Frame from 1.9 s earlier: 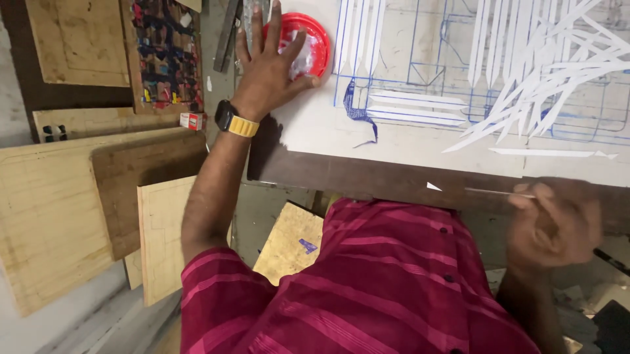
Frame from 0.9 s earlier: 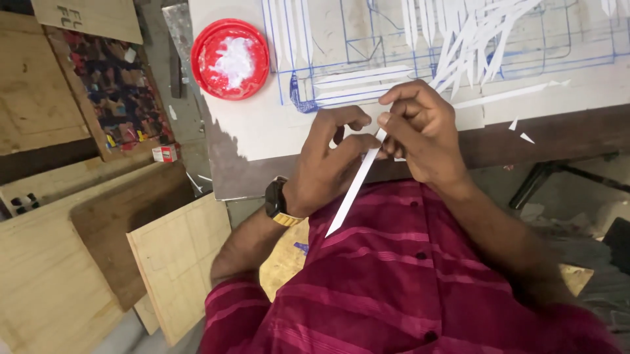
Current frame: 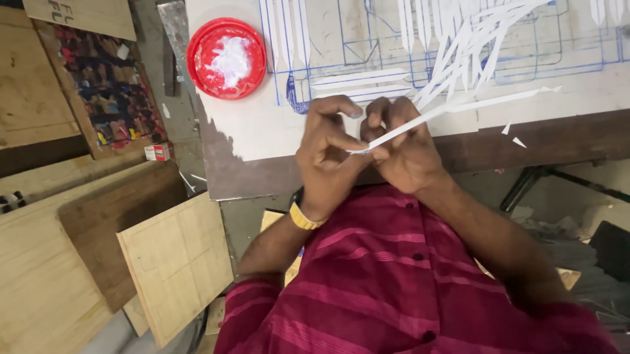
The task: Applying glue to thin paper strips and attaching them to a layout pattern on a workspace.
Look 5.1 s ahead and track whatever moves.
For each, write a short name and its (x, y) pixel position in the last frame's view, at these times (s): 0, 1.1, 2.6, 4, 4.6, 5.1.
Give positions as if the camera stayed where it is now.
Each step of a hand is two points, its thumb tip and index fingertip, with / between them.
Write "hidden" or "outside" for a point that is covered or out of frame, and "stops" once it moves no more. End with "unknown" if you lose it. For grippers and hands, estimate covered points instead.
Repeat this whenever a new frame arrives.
white pointed paper strip: (406, 127) (388, 156) (392, 89) (358, 67) (363, 66) (363, 70)
left hand: (385, 154)/(362, 148) (403, 159)/(393, 140) (336, 112)/(319, 84) (311, 69)/(301, 29) (317, 68)/(307, 62) unknown
right hand: (397, 141)/(394, 128) (397, 122)/(400, 124) (384, 114)/(386, 117) (400, 62)/(407, 52) (405, 61)/(409, 51) (406, 63)/(412, 54)

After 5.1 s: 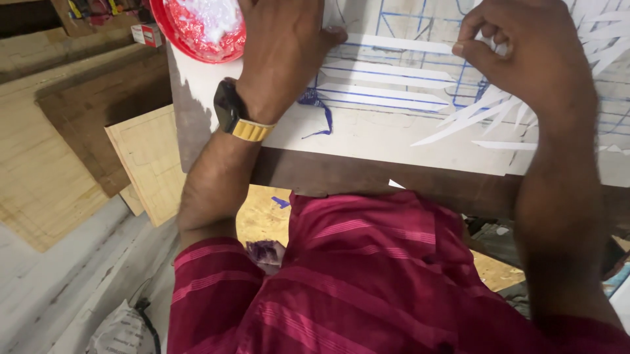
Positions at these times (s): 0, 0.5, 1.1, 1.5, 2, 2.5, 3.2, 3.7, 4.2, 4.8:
right hand: (456, 50)/(469, 40) (458, 52)/(468, 41) (460, 51)/(472, 38) (461, 49)/(472, 38) (463, 49)/(474, 38) (462, 48)/(471, 37) (461, 47)/(470, 37) (458, 45)/(465, 35) (492, 51)/(489, 50) (446, 176)/(439, 172)

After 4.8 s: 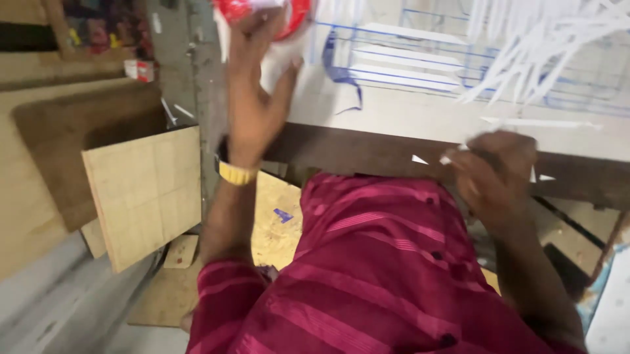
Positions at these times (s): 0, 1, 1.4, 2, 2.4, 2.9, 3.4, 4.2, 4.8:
white pointed paper strip: (455, 154) (425, 129) (393, 150) (404, 147) (429, 116) (420, 122) (412, 149) (415, 89) (413, 23)
left hand: (294, 66)/(281, 19) (283, 50)/(271, 6) (378, 141)/(383, 115) (394, 166)/(403, 144) (401, 178)/(382, 169) (407, 134)/(383, 123) (425, 153)/(419, 139) (398, 110)/(371, 55) (372, 21)/outside
right hand: (454, 159)/(450, 151) (480, 92)/(491, 85) (442, 93)/(435, 87) (432, 88)/(427, 82) (480, 62)/(472, 54) (430, 127)/(433, 119) (431, 109)/(433, 112) (439, 79)/(442, 76) (451, 66)/(466, 37)

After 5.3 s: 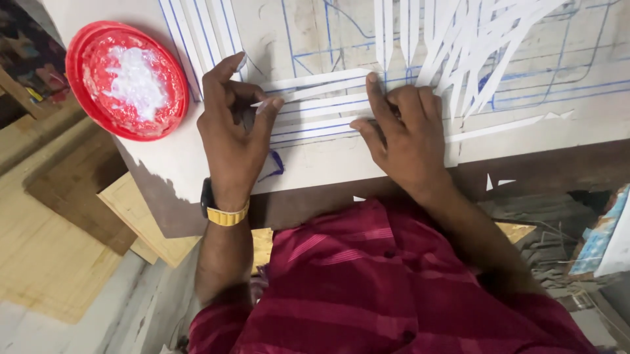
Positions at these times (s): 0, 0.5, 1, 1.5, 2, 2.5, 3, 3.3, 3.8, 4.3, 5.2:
left hand: (277, 101)/(237, 61) (276, 99)/(243, 60) (275, 102)/(246, 61) (260, 100)/(237, 66) (258, 103)/(242, 68) (260, 94)/(214, 53) (255, 94)/(222, 54) (255, 96)/(228, 55) (248, 100)/(220, 59) (245, 99)/(225, 60) (250, 102)/(226, 56)
right hand: (353, 126)/(368, 78) (352, 130)/(366, 81) (358, 128)/(367, 84) (363, 127)/(368, 85) (362, 126)/(370, 88) (363, 128)/(371, 87) (362, 127)/(372, 90) (362, 128)/(372, 87) (362, 127)/(371, 87) (362, 127)/(371, 88) (367, 117)/(375, 82)

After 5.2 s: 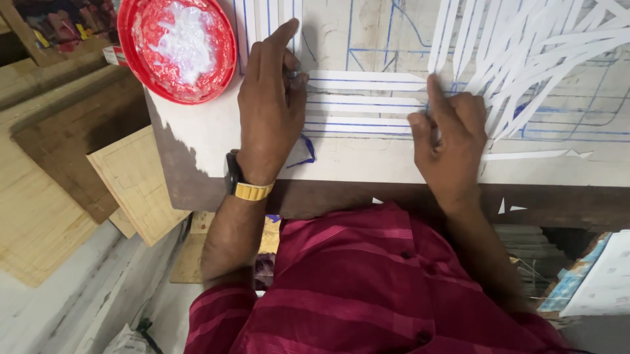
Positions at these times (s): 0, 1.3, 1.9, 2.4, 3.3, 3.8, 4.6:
white pointed paper strip: (366, 86) (358, 82) (351, 80) (366, 65) stops
left hand: (297, 80)/(291, 27) (289, 76)/(293, 29) (284, 88)/(284, 41) (295, 169)/(280, 123) (205, 103)/(153, 68) (247, 84)/(211, 25) (350, 231)/(357, 222)
right hand: (407, 117)/(425, 83) (409, 121)/(419, 82) (374, 134)/(386, 91) unknown

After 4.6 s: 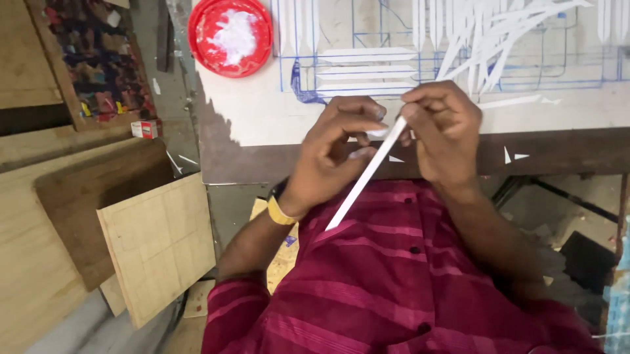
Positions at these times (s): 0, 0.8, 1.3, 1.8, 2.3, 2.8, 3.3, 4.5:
white pointed paper strip: (370, 169) (413, 124) (403, 127) (441, 109) (392, 139) (442, 125) (415, 49) outside
left hand: (372, 152)/(378, 124) (372, 175)/(374, 170) (384, 147)/(374, 139) (387, 141)/(367, 134) (395, 156)/(392, 148) (388, 155)/(361, 133) (364, 80)/(361, 27) outside
right hand: (412, 107)/(412, 97) (439, 82)/(452, 63) (409, 130)/(401, 125) (437, 110)/(443, 109) (406, 117)/(400, 114) (418, 100)/(420, 96) (388, 83)/(387, 74) outside

